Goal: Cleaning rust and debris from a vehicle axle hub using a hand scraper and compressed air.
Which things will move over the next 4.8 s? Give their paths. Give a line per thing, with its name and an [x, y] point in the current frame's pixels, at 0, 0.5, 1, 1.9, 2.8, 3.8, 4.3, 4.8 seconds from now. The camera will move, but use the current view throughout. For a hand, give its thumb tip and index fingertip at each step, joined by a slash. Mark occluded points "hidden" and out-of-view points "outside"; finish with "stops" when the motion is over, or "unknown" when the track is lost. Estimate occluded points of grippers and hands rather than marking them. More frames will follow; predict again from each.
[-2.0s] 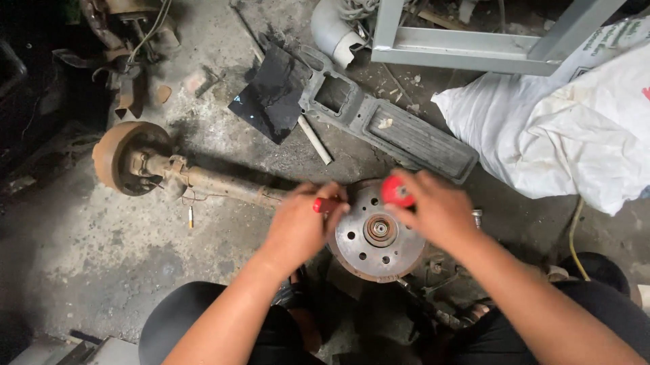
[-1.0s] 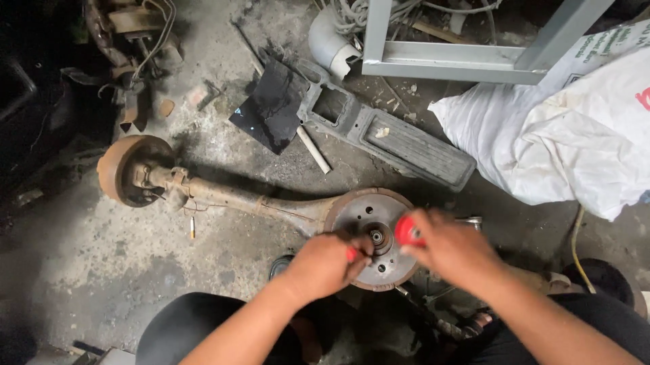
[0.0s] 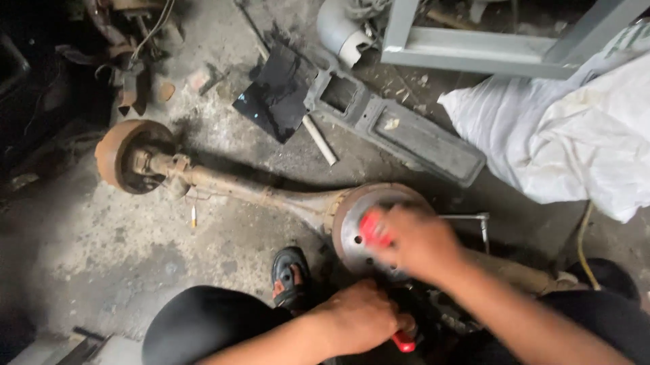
red-handled brush: [402, 341] [407, 347] [314, 204] [404, 354] [375, 326] [403, 339] [380, 281] [328, 228]
red spray can: [377, 229] [390, 187] [365, 221] hidden [398, 325] stops
air blow gun with yellow hose: [452, 317] [452, 317] [452, 317] [452, 317] [446, 304] [546, 312] outside outside
left hand: [395, 331]/[397, 333] [392, 332]/[403, 328] [337, 211]/[329, 206] [384, 344]/[370, 347] [376, 314]/[363, 321] [392, 342]/[377, 330] [379, 289]/[353, 292] [357, 235]/[356, 240]
right hand: [370, 249]/[377, 213] [372, 200]/[387, 163] [360, 243]/[360, 201] [423, 319]/[424, 318] [414, 302]/[415, 288] [529, 299]/[541, 290] outside outside/[506, 346]

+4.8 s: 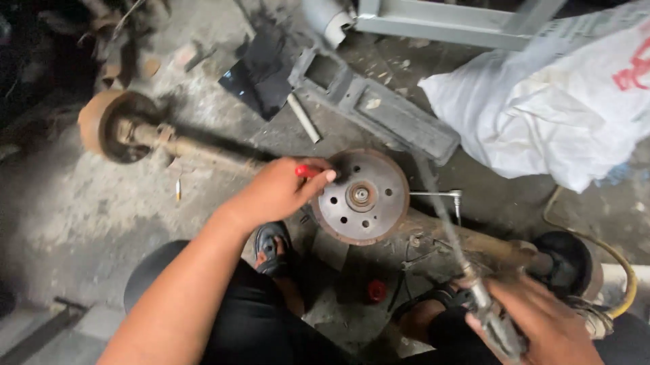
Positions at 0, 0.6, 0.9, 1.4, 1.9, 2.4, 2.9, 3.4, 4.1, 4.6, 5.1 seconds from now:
red-handled brush: [308, 171] [312, 182] [315, 189] [298, 208] [302, 208] [321, 194] [331, 186] [338, 191] [314, 172] [326, 199] [318, 178]
air blow gun with yellow hose: [494, 316] [446, 323] [450, 328] [589, 301] [631, 322] [448, 293] [461, 293] [471, 294] [487, 291] [495, 254] [493, 251]
left hand: [333, 175]/[333, 186] [334, 188]/[332, 180] [337, 196]/[333, 190] [320, 210]/[318, 195] [325, 210]/[325, 196] [345, 202]/[341, 204] [354, 191]/[353, 180] [358, 193]/[361, 181] [328, 170]/[331, 169] [339, 202]/[345, 210] [326, 179]/[330, 174]
right hand: [467, 318]/[464, 280] [439, 340]/[440, 311] [432, 344]/[449, 324] [537, 287]/[540, 291] [592, 345]/[549, 295] [440, 309]/[443, 276] [444, 313]/[458, 290] [455, 308]/[466, 284] [469, 308]/[483, 290] [481, 267]/[469, 226] [481, 265]/[481, 233]

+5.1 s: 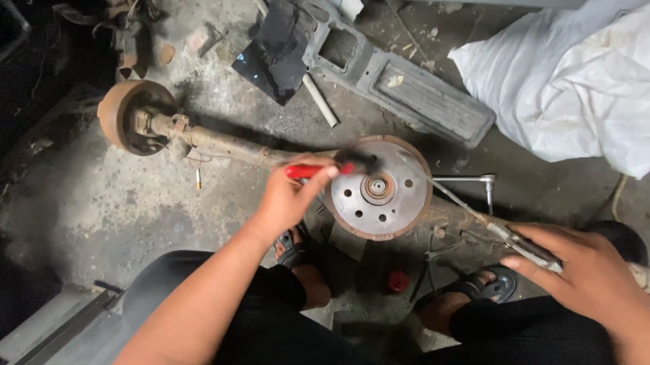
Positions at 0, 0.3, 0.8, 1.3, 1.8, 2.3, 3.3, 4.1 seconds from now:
red-handled brush: [325, 170] [346, 168] [312, 175] [298, 182] [323, 186] [348, 177] [339, 187] [289, 179]
air blow gun with yellow hose: [528, 249] [538, 251] [476, 275] [480, 242] [522, 228] [563, 239] [534, 197] [485, 205]
left hand: [333, 172]/[339, 166] [356, 169]/[359, 167] [323, 176]/[326, 174] [312, 185]/[314, 181] [340, 190]/[340, 186] [361, 179]/[370, 187] [349, 190]/[351, 196] [295, 174]/[294, 192]
right hand: [513, 265]/[514, 228] [520, 267]/[526, 233] [459, 291]/[467, 270] [457, 251]/[460, 244] [510, 230]/[510, 239] [539, 241]/[546, 266] [516, 198]/[510, 218] [466, 216]/[480, 237]

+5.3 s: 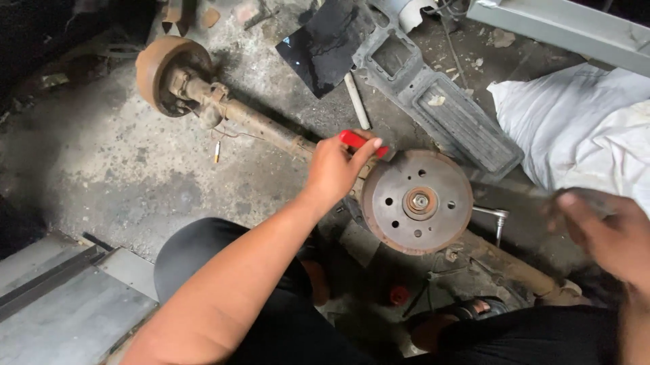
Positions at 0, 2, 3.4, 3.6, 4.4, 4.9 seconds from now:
red-handled brush: [366, 145] [334, 136] [389, 256] [370, 243] [370, 280] [370, 307]
air blow gun with yellow hose: [574, 205] [593, 243] [448, 314] [453, 322] [440, 312] [572, 340]
left hand: [378, 140]/[379, 150] [344, 146]/[324, 155] [360, 263]/[379, 264] [350, 251]/[355, 257] [353, 268]/[350, 264] [360, 307]/[365, 303]
right hand: [565, 193]/[549, 222] [574, 256]/[577, 232] [444, 331]/[451, 301] [448, 336]/[455, 304] [437, 326]/[441, 296] [557, 354]/[547, 314]

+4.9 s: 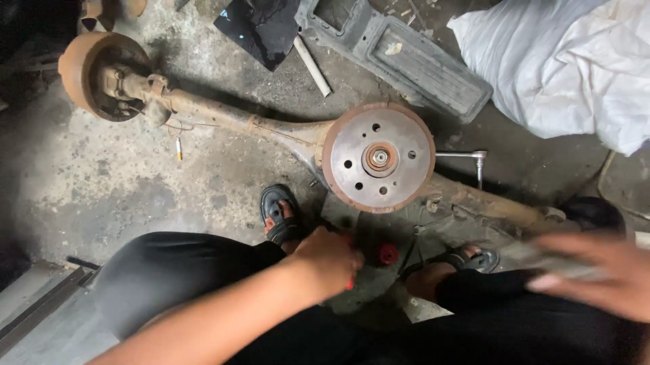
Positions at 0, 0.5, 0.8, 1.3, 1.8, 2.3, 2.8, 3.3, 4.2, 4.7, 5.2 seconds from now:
red-handled brush: [350, 272] [351, 227] [349, 214] [368, 218] [378, 196] [356, 150] [333, 187] [362, 189] [409, 244] [405, 211] [402, 210]
air blow gun with yellow hose: [554, 262] [607, 212] [593, 226] [607, 202] [611, 197] [600, 201] [573, 208] [595, 190] [570, 192] [561, 185] [580, 188]
left hand: [340, 274]/[346, 269] [351, 243]/[365, 226] [366, 225]/[365, 218] [390, 215]/[392, 211] [389, 198]/[395, 196] [370, 150]/[371, 147] [348, 191]/[342, 196] [380, 187]/[384, 192] [418, 247]/[419, 239] [414, 219]/[413, 205] [410, 219]/[404, 214]
right hand: [540, 278]/[528, 242] [584, 234]/[578, 216] [575, 224]/[556, 217] [586, 214]/[584, 236] [586, 209]/[578, 233] [582, 215]/[574, 236] [555, 216]/[553, 233] [576, 206]/[571, 194] [563, 192]/[557, 181] [554, 183]/[558, 199] [569, 189]/[575, 213]

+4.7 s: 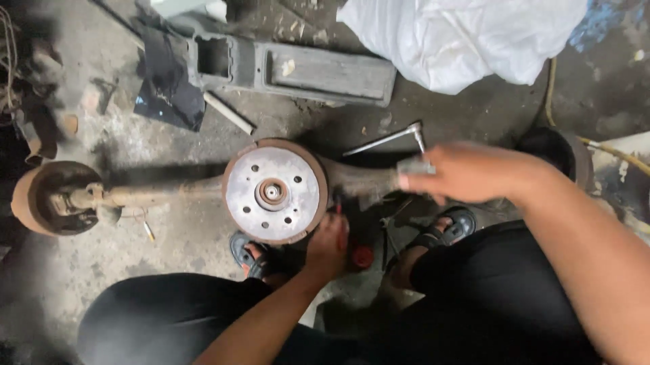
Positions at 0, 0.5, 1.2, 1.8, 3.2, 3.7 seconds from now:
red-handled brush: [339, 221] [341, 219] [375, 216] [383, 222] [367, 234] [366, 233]
air blow gun with yellow hose: [416, 169] [436, 165] [449, 148] [451, 147] [399, 192] [401, 183]
left hand: [350, 225]/[345, 213] [350, 226]/[346, 222] [376, 229]/[376, 217] [389, 225]/[387, 219] [373, 245]/[370, 232] [375, 243]/[370, 232]
right hand: [398, 175]/[429, 180] [420, 173]/[448, 188] [432, 155]/[476, 183] [437, 152]/[463, 155] [393, 199]/[412, 190] [391, 195]/[405, 179]

